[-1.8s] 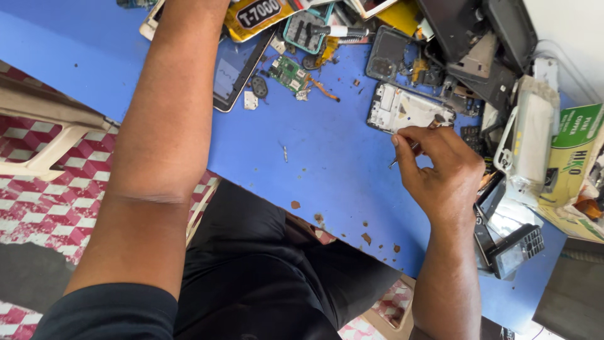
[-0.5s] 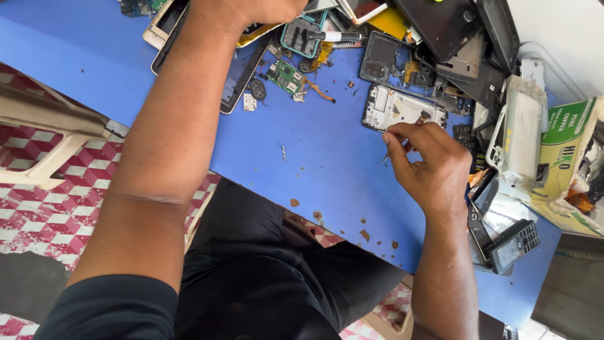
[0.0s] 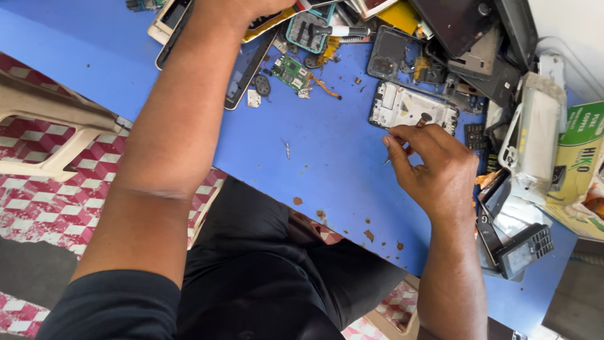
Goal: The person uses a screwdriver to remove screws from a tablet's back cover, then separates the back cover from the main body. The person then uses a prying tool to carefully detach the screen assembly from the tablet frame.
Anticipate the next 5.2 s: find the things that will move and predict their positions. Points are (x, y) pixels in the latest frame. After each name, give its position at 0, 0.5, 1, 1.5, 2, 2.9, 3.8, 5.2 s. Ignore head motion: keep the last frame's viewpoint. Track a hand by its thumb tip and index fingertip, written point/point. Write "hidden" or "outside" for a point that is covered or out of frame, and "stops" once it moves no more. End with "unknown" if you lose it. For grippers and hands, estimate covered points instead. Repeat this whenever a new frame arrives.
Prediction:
gold-edged tablet touchscreen frame: (242, 66) (242, 66) (200, 20) hidden hidden (381, 165) (406, 125) (433, 99)
copper-coloured precision screwdriver: (408, 142) (406, 146) (405, 138) (402, 138) (444, 131) (466, 145) (496, 107) (459, 151)
white phone mid-frame: (413, 109) (413, 109) (413, 109) (413, 109) (413, 109) (426, 109) hidden (487, 89)
T-7000 glue tube: (269, 23) (269, 23) (269, 23) outside outside stops
right hand: (388, 136)/(395, 131) (386, 138)/(392, 134) (385, 134)/(393, 131) (383, 138)/(391, 130) (439, 124)/(436, 119) (462, 134)/(464, 126) (489, 110)/(499, 110) (416, 162)/(456, 152)

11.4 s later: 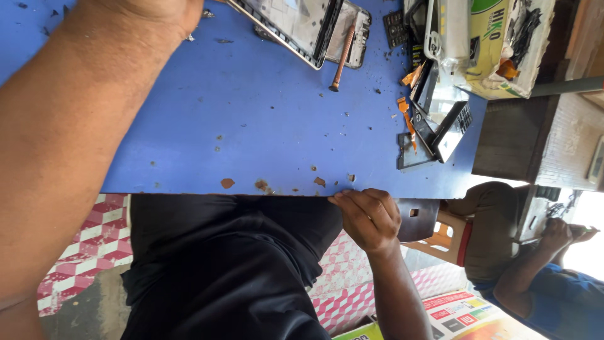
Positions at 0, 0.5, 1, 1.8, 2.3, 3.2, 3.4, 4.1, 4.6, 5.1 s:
gold-edged tablet touchscreen frame: hidden (314, 28) (306, 19) (305, 52) (293, 62) (288, 34) (288, 19) (283, 42) outside outside
small thin metal prying blade: hidden hidden outside outside (291, 24) (260, 48) (259, 56) (255, 81) (247, 57) (290, 17)
right hand: (333, 193)/(338, 195) outside outside outside (290, 28)/(305, 26) (264, 54)/(276, 56) (263, 86)/(267, 87) (259, 77)/(270, 87) (255, 54)/(264, 61) (294, 24)/(316, 27)

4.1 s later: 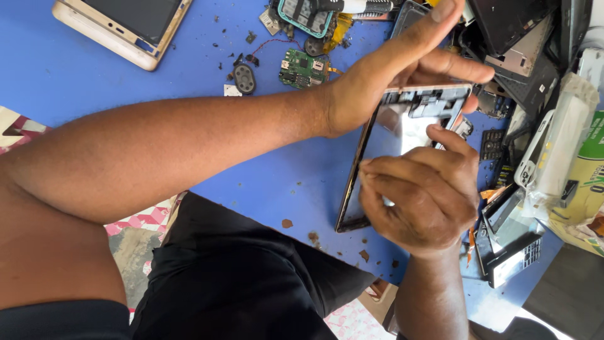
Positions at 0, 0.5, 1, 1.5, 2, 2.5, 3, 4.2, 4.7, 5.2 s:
gold-edged tablet touchscreen frame: (401, 146) (421, 98) (473, 104) (439, 65) (432, 65) (432, 62) (427, 60) (433, 57) (438, 56) (455, 69)
small thin metal prying blade: (360, 166) (360, 143) (416, 130) (351, 148) (384, 144) (415, 126) (430, 122) (428, 115) (454, 105) (461, 119)
left hand: (425, 14)/(493, 57) outside/(461, 0) (447, 67)/(486, 80) (438, 78)/(457, 28) outside/(457, 26) (401, 2)/(459, 31) (400, 0)/(459, 26) outside outside outside/(510, 11)
right hand: (363, 162)/(374, 179) (366, 141)/(376, 155) (415, 134)/(438, 149) (354, 149)/(363, 166) (386, 143)/(396, 155) (415, 130)/(433, 138) (436, 126)/(458, 134) (436, 116)/(452, 126) (460, 113)/(483, 119) (475, 122)/(499, 130)

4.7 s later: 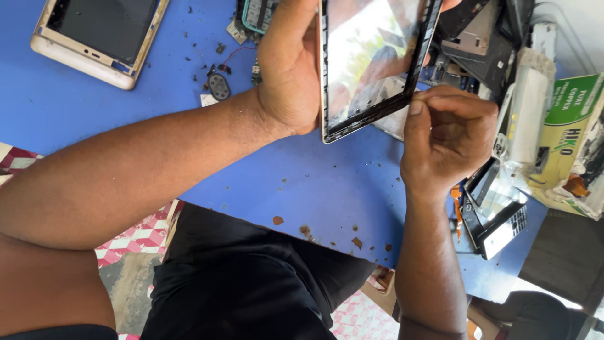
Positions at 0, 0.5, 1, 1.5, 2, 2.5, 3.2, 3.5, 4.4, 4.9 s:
gold-edged tablet touchscreen frame: (375, 52) (388, 63) (397, 72) (405, 73) (414, 61) (417, 55) (432, 106) (431, 118) (427, 139) (427, 129)
small thin metal prying blade: (412, 95) (419, 107) (423, 104) (435, 95) (432, 99) (447, 93) (523, 92) (519, 86) (514, 100) (516, 87)
left hand: outside outside/(432, 2) outside/(438, 17) (362, 5)/(439, 22) outside/(441, 1) (415, 38)/outside (418, 106)/(442, 45) (414, 124)/(438, 63) (401, 152)/(438, 102) (409, 135)/(449, 83)
right hand: (420, 102)/(441, 105) (433, 109)/(455, 113) (433, 106)/(454, 110) (440, 98)/(465, 100) (448, 103)/(460, 109) (458, 98)/(463, 104) (536, 102)/(552, 114) (521, 100)/(541, 113) (531, 102)/(546, 114) (520, 92)/(532, 108)

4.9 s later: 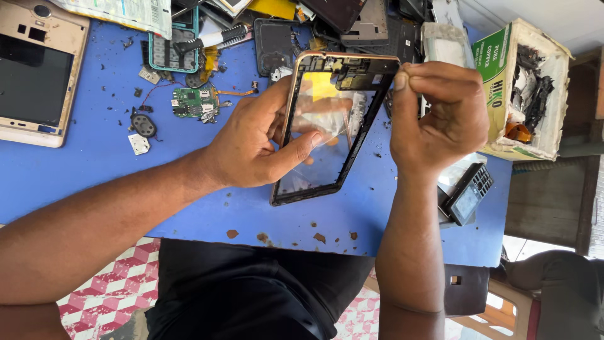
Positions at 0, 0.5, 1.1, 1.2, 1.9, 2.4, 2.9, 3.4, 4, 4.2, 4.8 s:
gold-edged tablet touchscreen frame: (330, 127) (327, 137) (325, 109) (323, 108) (335, 114) (335, 120) (336, 116) (334, 123) (314, 111) (314, 99) (304, 86)
small thin metal prying blade: (400, 67) (399, 84) (384, 70) (383, 68) (384, 67) (399, 80) (394, 63) (402, 80) (381, 73) (376, 65) (374, 66)
left hand: (317, 137)/(333, 83) (314, 147)/(335, 90) (310, 112)/(314, 45) (309, 114)/(311, 47) (323, 146)/(334, 96) (316, 132)/(332, 74) (320, 127)/(327, 71) (323, 135)/(339, 72) (306, 99)/(314, 49) (306, 84)/(292, 8) (323, 114)/(301, 49)
right hand: (406, 70)/(420, 82) (415, 82)/(431, 88) (396, 69)/(410, 76) (390, 70)/(405, 77) (388, 75)/(396, 84) (413, 80)/(426, 81) (398, 70)/(414, 78) (416, 78)/(427, 82) (391, 68)/(396, 75) (387, 67)/(393, 70) (384, 70)/(388, 74)

